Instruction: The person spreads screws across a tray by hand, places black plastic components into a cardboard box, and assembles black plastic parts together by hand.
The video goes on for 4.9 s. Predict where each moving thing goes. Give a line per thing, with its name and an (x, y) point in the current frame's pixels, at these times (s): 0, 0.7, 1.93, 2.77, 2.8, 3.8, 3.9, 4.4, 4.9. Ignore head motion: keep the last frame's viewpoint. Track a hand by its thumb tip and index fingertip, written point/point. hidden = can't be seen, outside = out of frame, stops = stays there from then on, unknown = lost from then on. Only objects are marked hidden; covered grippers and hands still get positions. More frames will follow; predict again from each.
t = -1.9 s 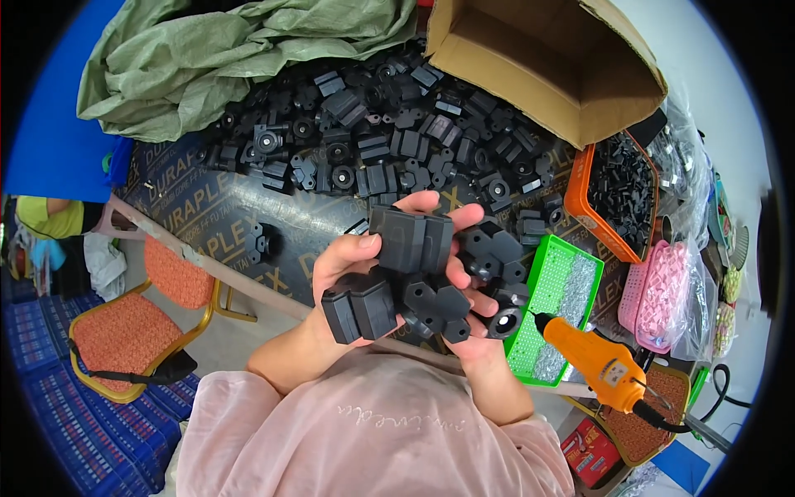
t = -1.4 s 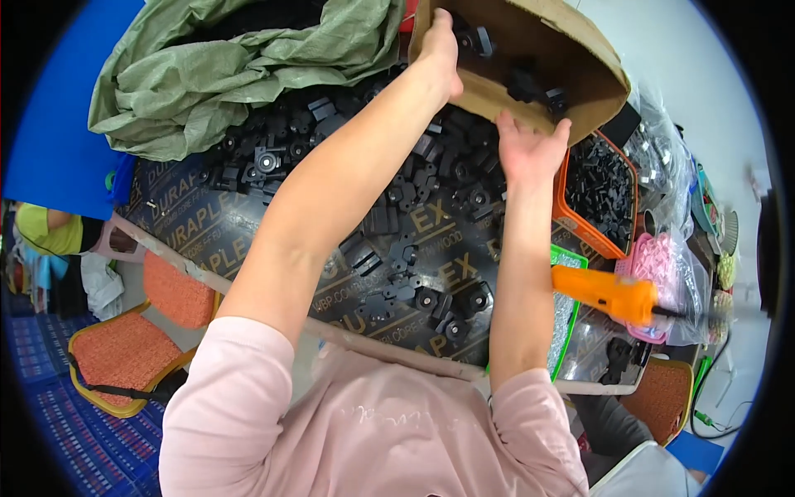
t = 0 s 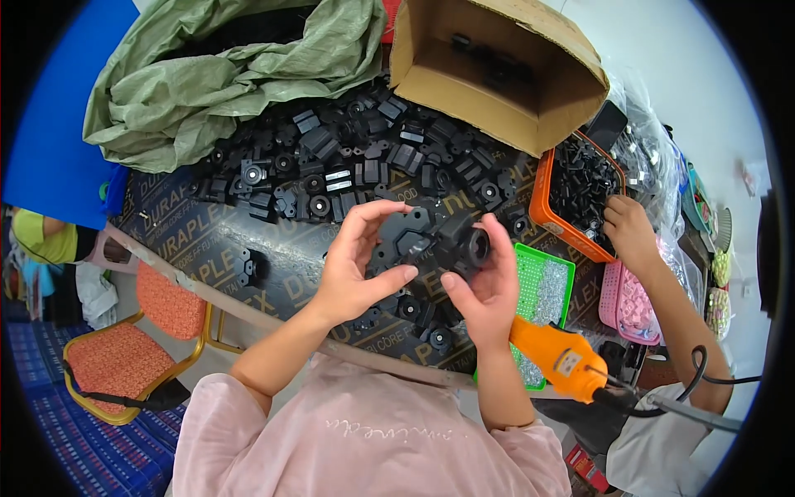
brown cardboard box: (497, 68) (497, 68) (497, 68) (497, 68) (497, 68) (497, 68) (497, 68) (497, 68) (492, 47)
black plastic housing: (405, 239) (395, 241) (394, 234) (416, 279) (415, 284) (429, 271) (428, 280) (411, 247) (358, 259)
black plastic housing: (465, 246) (455, 270) (455, 242) (447, 266) (444, 266) (456, 310) stops
left hand: (416, 274)/(401, 206) (401, 276)/(391, 211) (391, 248)/(396, 210) (431, 303)/(428, 217) (435, 307)/(434, 222) (433, 297)/(431, 236) (432, 302)/(431, 240) (414, 268)/(418, 218) (336, 225)/(357, 239)
right hand: (444, 279)/(488, 216) (436, 290)/(471, 253) (452, 281)/(470, 255) (438, 300)/(472, 256) (436, 302)/(471, 258) (448, 371)/(445, 327) (464, 381)/(457, 346) (570, 226)/(582, 196) (570, 105)/(572, 103)

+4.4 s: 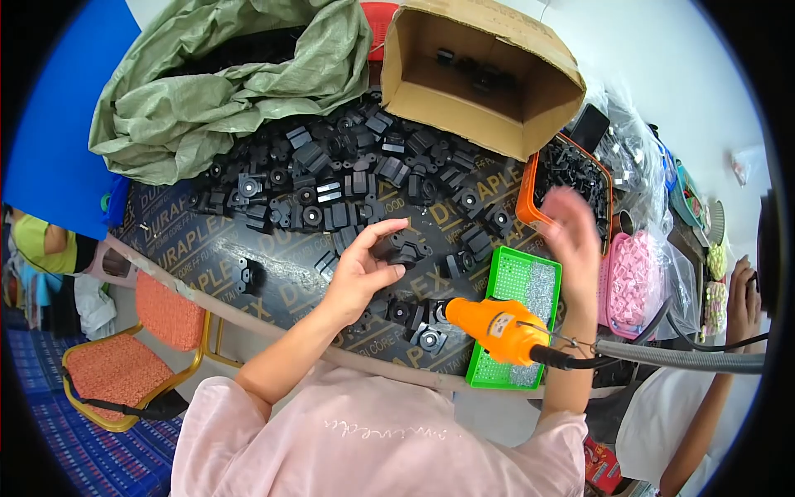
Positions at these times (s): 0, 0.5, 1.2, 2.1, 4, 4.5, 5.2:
brown cardboard box: (479, 77) (473, 59) (542, 32) (503, 52) stops
black plastic housing: (397, 251) (348, 264) (346, 265) (367, 276) (358, 303) (401, 260) (393, 276)
black plastic housing: hidden hidden (623, 302) hidden (525, 233) (437, 229) (436, 260)
left hand: (401, 271)/(403, 223) (327, 233)/(347, 245) (328, 237)/(345, 239) (354, 248)/(373, 244) (352, 278)/(369, 274) (437, 275)/(435, 193) (440, 303)/(431, 223)
right hand: (550, 224)/(561, 196) (551, 111)/(553, 109) (577, 92)/(585, 87) (643, 92)/(638, 85) (515, 247)/(540, 214) (461, 243)/(460, 201) (442, 300)/(444, 222)

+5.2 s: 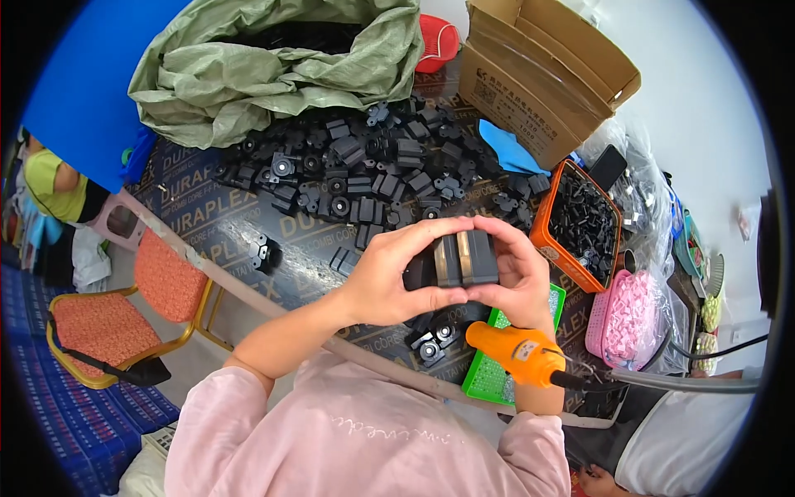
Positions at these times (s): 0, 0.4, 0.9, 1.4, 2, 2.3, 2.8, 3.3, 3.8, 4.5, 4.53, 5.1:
black plastic housing: (425, 267) (427, 255) (423, 297) (364, 281) (391, 275) (415, 266) (442, 259) (438, 255) (444, 247) (449, 245) (449, 245) (439, 246)
black plastic housing: (466, 258) (468, 233) (446, 253) (377, 249) (396, 230) (418, 221) (439, 211) (427, 214) (426, 216) (435, 216) stops
black plastic cap: hidden hidden hidden hidden hidden hidden (517, 256) (473, 256) (463, 244) (458, 243) (458, 243) (443, 246)
left hand: (464, 299)/(467, 224) (456, 275)/(457, 204) (452, 261)/(458, 250) (373, 246)/(384, 242) (379, 222)/(412, 233) (397, 213)/(430, 225) (421, 201)/(454, 215) (413, 203)/(446, 213) (417, 203)/(431, 208) (427, 203)/(445, 211) (427, 203)/(445, 211) (427, 202)/(439, 207)
right hand: (464, 298)/(476, 226) (472, 264)/(486, 218) (464, 276)/(461, 263) (574, 283)/(575, 268) (564, 221)/(565, 207) (575, 213)/(580, 201) (531, 260)/(531, 235) (472, 266)/(474, 243) (465, 257)/(476, 224) (458, 257)/(472, 217) (457, 257)/(472, 217) (455, 255)/(460, 235)

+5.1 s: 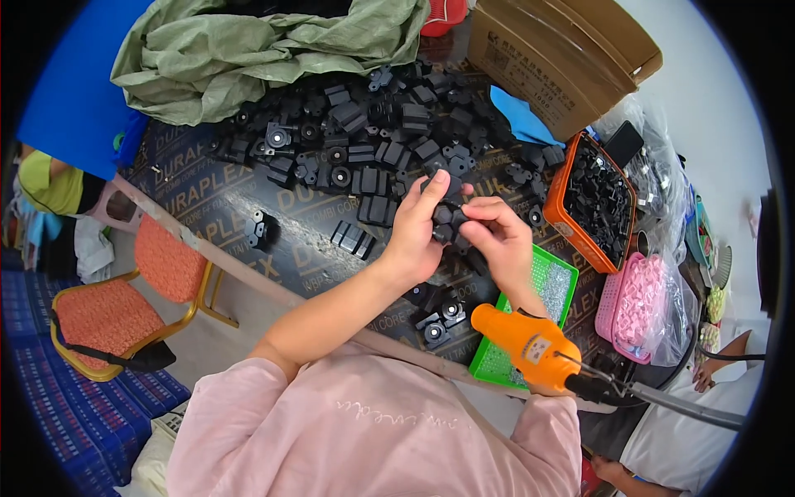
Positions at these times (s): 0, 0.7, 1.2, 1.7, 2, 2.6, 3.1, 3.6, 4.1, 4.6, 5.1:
orange electric screwdriver: (529, 345) (614, 347) (595, 300) (592, 309) (588, 328) (534, 344) stops
green tray of screws: (528, 313) (528, 313) (528, 313) (528, 313) (528, 313) (530, 315) (569, 302) (567, 292) stops
orange tin of black caps: (593, 201) (593, 201) (593, 201) (593, 201) (593, 201) (593, 201) (593, 201) (593, 201) (592, 198) (567, 193) (564, 192)
black plastic housing: (448, 222) (418, 303) hidden hidden hidden hidden hidden hidden hidden hidden hidden
black plastic housing: (445, 189) (439, 269) hidden hidden hidden hidden hidden hidden hidden hidden hidden
black plastic housing: hidden hidden (453, 307) (445, 294) (441, 298) (431, 279) (427, 315) (423, 308) (424, 276) (441, 312) (425, 276)
left hand: (436, 174)/(449, 180) (437, 267)/(441, 260) (459, 334)/(457, 289) (451, 313)/(447, 287) (441, 323)/(450, 285) (430, 294)/(418, 265) (432, 338)/(430, 299) (432, 327)/(433, 294) (424, 295)/(429, 263) (445, 322)/(456, 285) (423, 287)/(427, 265)
right hand: (466, 232)/(471, 211) (605, 359)/(631, 310) (580, 311)/(595, 274) (575, 352)/(602, 282) (567, 375)/(602, 300) (483, 338)/(495, 321) (548, 344)/(552, 328) (494, 152)/(508, 142) (559, 194)/(568, 193) (526, 198)/(530, 198) (528, 217)/(536, 200)

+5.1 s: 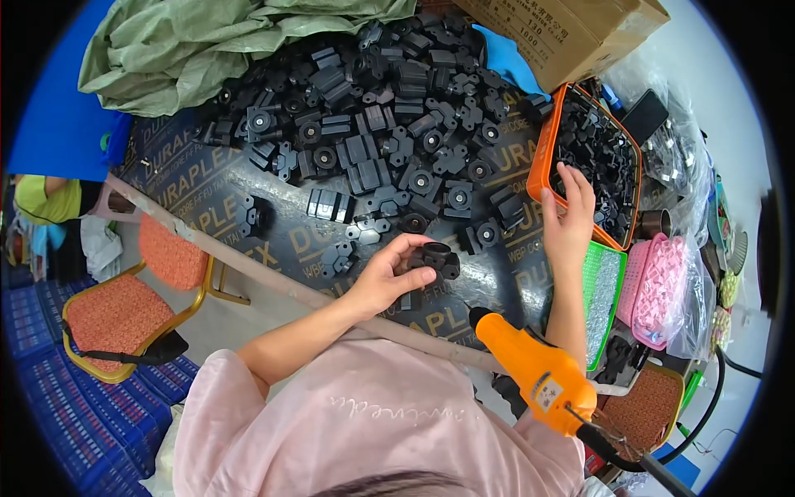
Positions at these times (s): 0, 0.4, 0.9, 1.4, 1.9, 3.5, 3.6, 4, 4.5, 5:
black plastic housing: (434, 262) (457, 265) (427, 254) (441, 283) (430, 326) stops
black plastic cap: hidden hidden (513, 212) (476, 282) hidden hidden hidden hidden hidden hidden
black plastic housing: hidden hidden hidden hidden hidden (436, 277) (433, 278) (415, 249) (424, 252) (403, 241)
black plastic cap: hidden hidden hidden hidden hidden (443, 381) (444, 382) (494, 360) hidden hidden
left hand: (432, 272)/(436, 246) (448, 259)/(454, 237) (414, 246)/(434, 229) (430, 296)/(439, 263) (489, 267)/(496, 218) (417, 280)/(416, 276) (415, 279)/(414, 272) (406, 269)/(415, 219) (432, 283)/(432, 226) (413, 276)/(409, 216)
right hand: (548, 190)/(558, 172) (463, 289)/(464, 234) (540, 198)/(500, 198) (480, 299)/(479, 274) (570, 177)/(577, 162) (486, 402)/(476, 408) (487, 399)/(478, 405) (519, 363)/(521, 361) (436, 348)/(438, 303) (420, 356)/(445, 289)

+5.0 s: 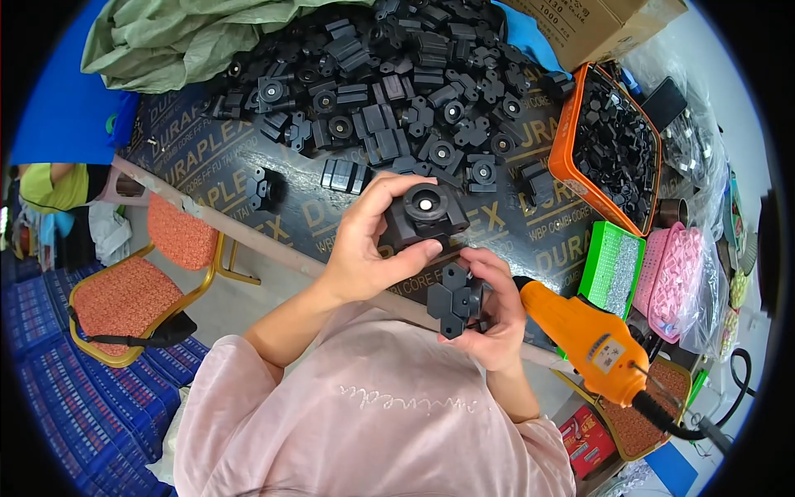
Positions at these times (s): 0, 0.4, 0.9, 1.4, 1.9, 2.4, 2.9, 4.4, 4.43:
black plastic housing: (456, 301) (450, 305) (428, 297) (409, 268) (400, 274) (407, 285) (419, 279) hidden hidden
black plastic housing: (425, 212) (418, 220) (426, 235) (425, 208) (410, 207) (418, 216) (434, 221) (465, 284) (460, 280)
black plastic housing: (490, 282) (490, 282) (490, 282) (458, 312) (461, 311) (467, 311) (476, 283) hidden hidden
left hand: (434, 251)/(431, 186) (423, 255)/(422, 191) (438, 254)/(424, 217) (408, 212)/(436, 214) (395, 218)/(427, 203) (412, 235)/(427, 196) (438, 241)/(434, 209) (438, 282)/(463, 265) (436, 282)/(461, 263)
right hand: (439, 338)/(467, 265) (436, 340)/(465, 268) (411, 314)/(427, 269) (439, 351)/(461, 279) (438, 360)/(467, 264) (443, 362)/(472, 265) (460, 300)/(487, 252) (518, 337)/(546, 314) (519, 336)/(545, 312)

